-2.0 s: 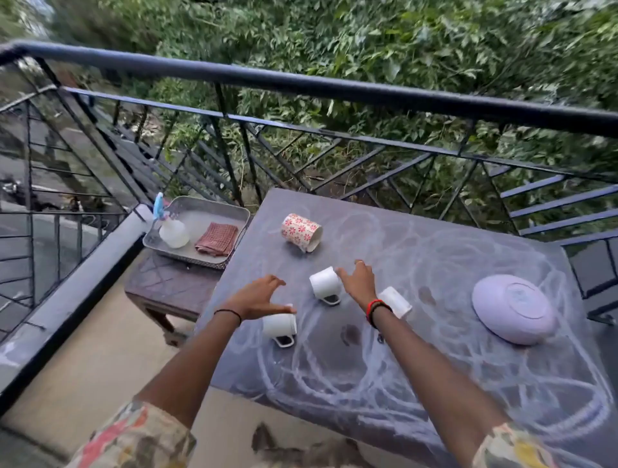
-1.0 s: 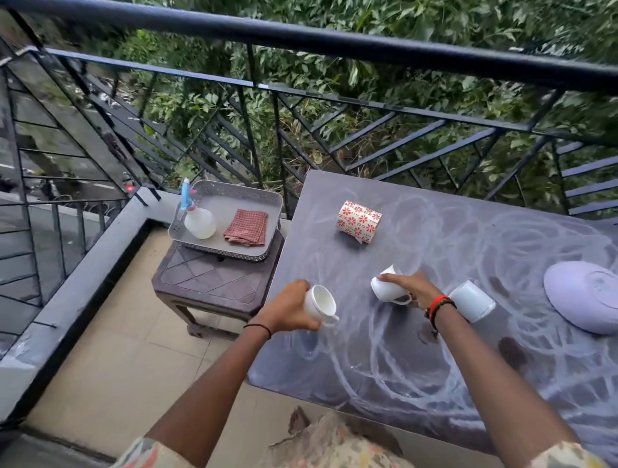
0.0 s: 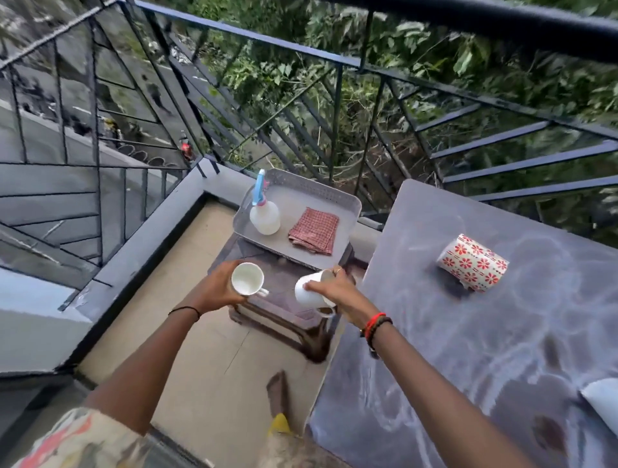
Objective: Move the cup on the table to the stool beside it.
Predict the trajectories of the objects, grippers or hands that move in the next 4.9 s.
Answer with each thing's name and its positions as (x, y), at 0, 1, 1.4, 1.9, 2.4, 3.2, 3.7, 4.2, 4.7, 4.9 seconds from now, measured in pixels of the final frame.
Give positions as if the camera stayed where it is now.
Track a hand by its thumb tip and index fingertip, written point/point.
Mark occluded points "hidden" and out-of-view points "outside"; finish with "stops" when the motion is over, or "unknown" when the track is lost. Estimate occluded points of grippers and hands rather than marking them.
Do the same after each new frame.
white cup: (247, 281) (231, 250) stops
white cup: (314, 290) (250, 280) (230, 281) (221, 275) stops
white cup: (604, 402) (604, 402) (604, 402) (604, 402) (604, 402) (604, 402) (606, 402) (604, 400) (517, 331) (442, 289)
red floral mug: (473, 262) (473, 262) (473, 262) (473, 262) (473, 262) (473, 262) (465, 261) (473, 255) (398, 245) (329, 242)
left hand: (248, 303)/(253, 271) (225, 263)/(234, 240) (221, 258)/(234, 236) (204, 260)/(215, 246) (187, 243)/(186, 236) (440, 278)/(444, 254) (467, 287)/(489, 249) (478, 286)/(482, 240) (409, 268)/(381, 230) (345, 264)/(311, 226)
right hand: (305, 284)/(323, 273) (238, 283)/(258, 271) (220, 290)/(239, 269) (220, 288)/(228, 270) (236, 278)/(245, 265) (486, 339)/(499, 333) (589, 420)/outside (587, 419)/outside (491, 345)/(526, 327) (419, 305)/(448, 278)

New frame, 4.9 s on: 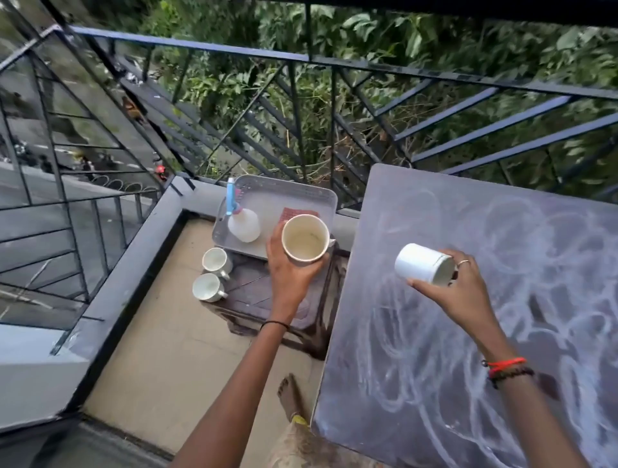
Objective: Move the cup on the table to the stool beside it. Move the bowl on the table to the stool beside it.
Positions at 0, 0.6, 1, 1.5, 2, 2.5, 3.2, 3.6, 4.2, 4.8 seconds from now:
white cup: (424, 265) (265, 275) (253, 280) (244, 275) stops
red floral mug: (305, 239) (237, 297) (243, 309) (240, 308) (238, 307) (240, 300) stops
left hand: (325, 258)/(285, 226) (249, 309)/(229, 284) (248, 325)/(236, 295) (245, 324)/(234, 293) (242, 321)/(230, 293) (237, 312)/(224, 283) (239, 312)/(225, 276) (281, 262)/(277, 246) (529, 298)/(518, 278) outside
right hand: (404, 285)/(428, 254) (264, 287)/(262, 257) (254, 282)/(244, 261) (237, 278)/(245, 259) (235, 275)/(250, 259) (254, 297)/(252, 296) (260, 292)/(258, 291) (320, 279)/(315, 278) (589, 345)/(582, 338) outside

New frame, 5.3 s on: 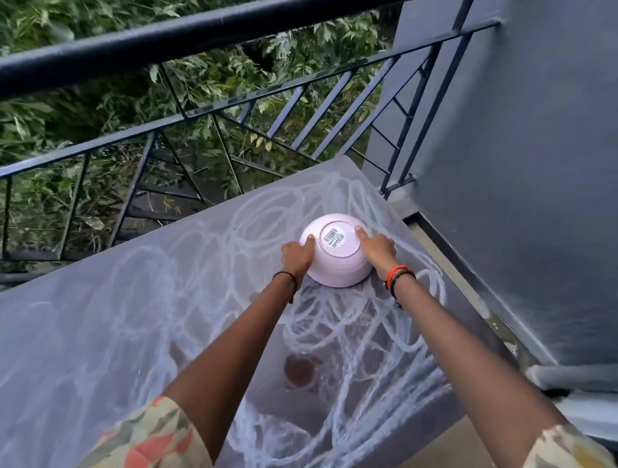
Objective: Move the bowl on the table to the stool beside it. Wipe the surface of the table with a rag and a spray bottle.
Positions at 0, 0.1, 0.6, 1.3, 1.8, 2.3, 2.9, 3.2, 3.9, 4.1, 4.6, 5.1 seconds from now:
pale pink bowl: (337, 250) (336, 250) (310, 267) (138, 333) outside outside outside outside outside outside stops
left hand: (310, 235)/(299, 247) (309, 235)/(302, 248) (292, 256)/(288, 265) (106, 375)/(66, 347) outside outside outside outside outside outside outside outside
right hand: (360, 224)/(377, 238) (360, 222)/(376, 237) (337, 235)/(352, 250) (177, 278)/(183, 295) outside outside outside outside outside outside outside outside

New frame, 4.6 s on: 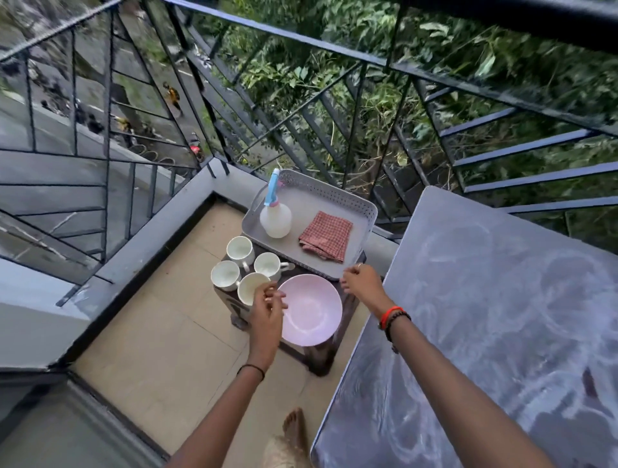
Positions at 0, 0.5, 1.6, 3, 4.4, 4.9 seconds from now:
spray bottle with blue nozzle: (275, 213) (275, 213) (277, 214) (343, 247) (374, 373) (361, 369)
red checkered rag: (325, 236) (325, 236) (325, 236) (452, 268) (561, 347) (498, 279)
left hand: (273, 295)/(276, 287) (283, 223)/(254, 207) (285, 199)/(282, 181) (398, 198)/(381, 210) (449, 293)/(426, 333) (430, 284)/(416, 328)
right hand: (344, 276)/(339, 282) (334, 238)/(336, 239) (321, 238)/(337, 246) (451, 275)/(448, 266) (573, 354)/(547, 343) (521, 280)/(540, 271)

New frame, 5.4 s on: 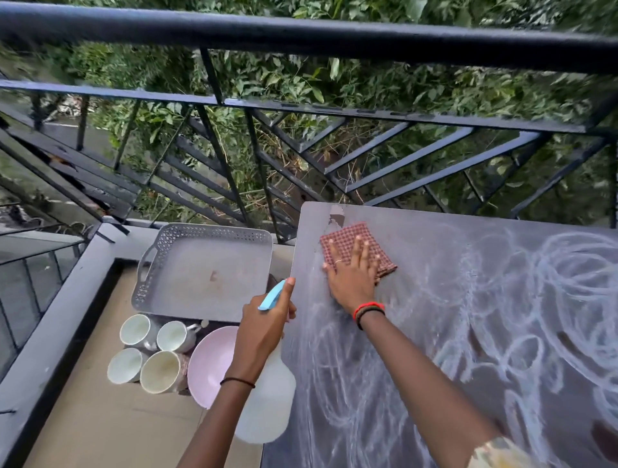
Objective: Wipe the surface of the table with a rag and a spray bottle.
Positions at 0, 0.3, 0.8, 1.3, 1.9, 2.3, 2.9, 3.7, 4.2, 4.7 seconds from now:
spray bottle with blue nozzle: (267, 371) (256, 332) (242, 322) (238, 310) (236, 320) (228, 343) (253, 396) outside outside outside
red checkered rag: (356, 252) (340, 288) (327, 218) (364, 220) (331, 278) (337, 244) (368, 276) (390, 320) stops
left hand: (288, 278)/(291, 318) (280, 247)/(283, 284) (268, 242)/(266, 279) (263, 235)/(262, 270) (262, 243)/(262, 281) (257, 262)/(258, 299) (276, 299)/(278, 343) (312, 424)/outside outside outside
right hand: (327, 264)/(334, 240) (329, 308)/(322, 284) (310, 232)/(308, 213) (345, 229)/(345, 210) (326, 296)/(320, 275) (317, 263)/(316, 242) (348, 292)/(344, 268) (376, 341)/(367, 310) (370, 335)/(363, 308) (369, 336)/(361, 309)

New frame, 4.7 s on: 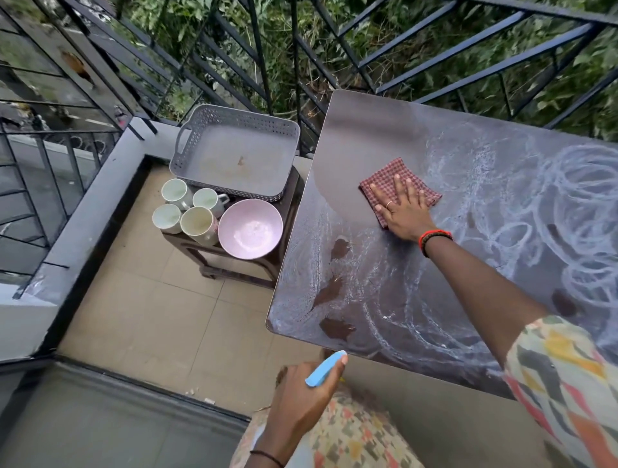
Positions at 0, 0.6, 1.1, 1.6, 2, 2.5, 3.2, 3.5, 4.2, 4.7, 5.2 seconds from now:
spray bottle with blue nozzle: (304, 429) (264, 386) (255, 369) (251, 355) (246, 357) (230, 358) (234, 355) (245, 343) (264, 355) (322, 347) (385, 336)
red checkered rag: (398, 192) (332, 253) (364, 200) (326, 253) (330, 206) (348, 294) (352, 318) (338, 275) (379, 301) (404, 328) (476, 318)
left hand: (346, 354)/(321, 384) (291, 293)/(288, 332) (269, 283)/(268, 323) (257, 268)/(260, 307) (249, 268)/(255, 307) (237, 268)/(242, 308) (255, 262)/(253, 301) (265, 254)/(263, 297) (279, 262)/(279, 306) (349, 257)/(343, 301) (434, 253)/(408, 286)
right hand: (379, 206)/(376, 185) (320, 282)/(310, 259) (347, 215)/(344, 194) (320, 275)/(309, 255) (311, 230)/(305, 210) (337, 317)/(327, 292) (341, 340)/(335, 311) (321, 297)/(316, 273) (365, 319)/(356, 292) (391, 351)/(384, 322) (456, 336)/(455, 306)

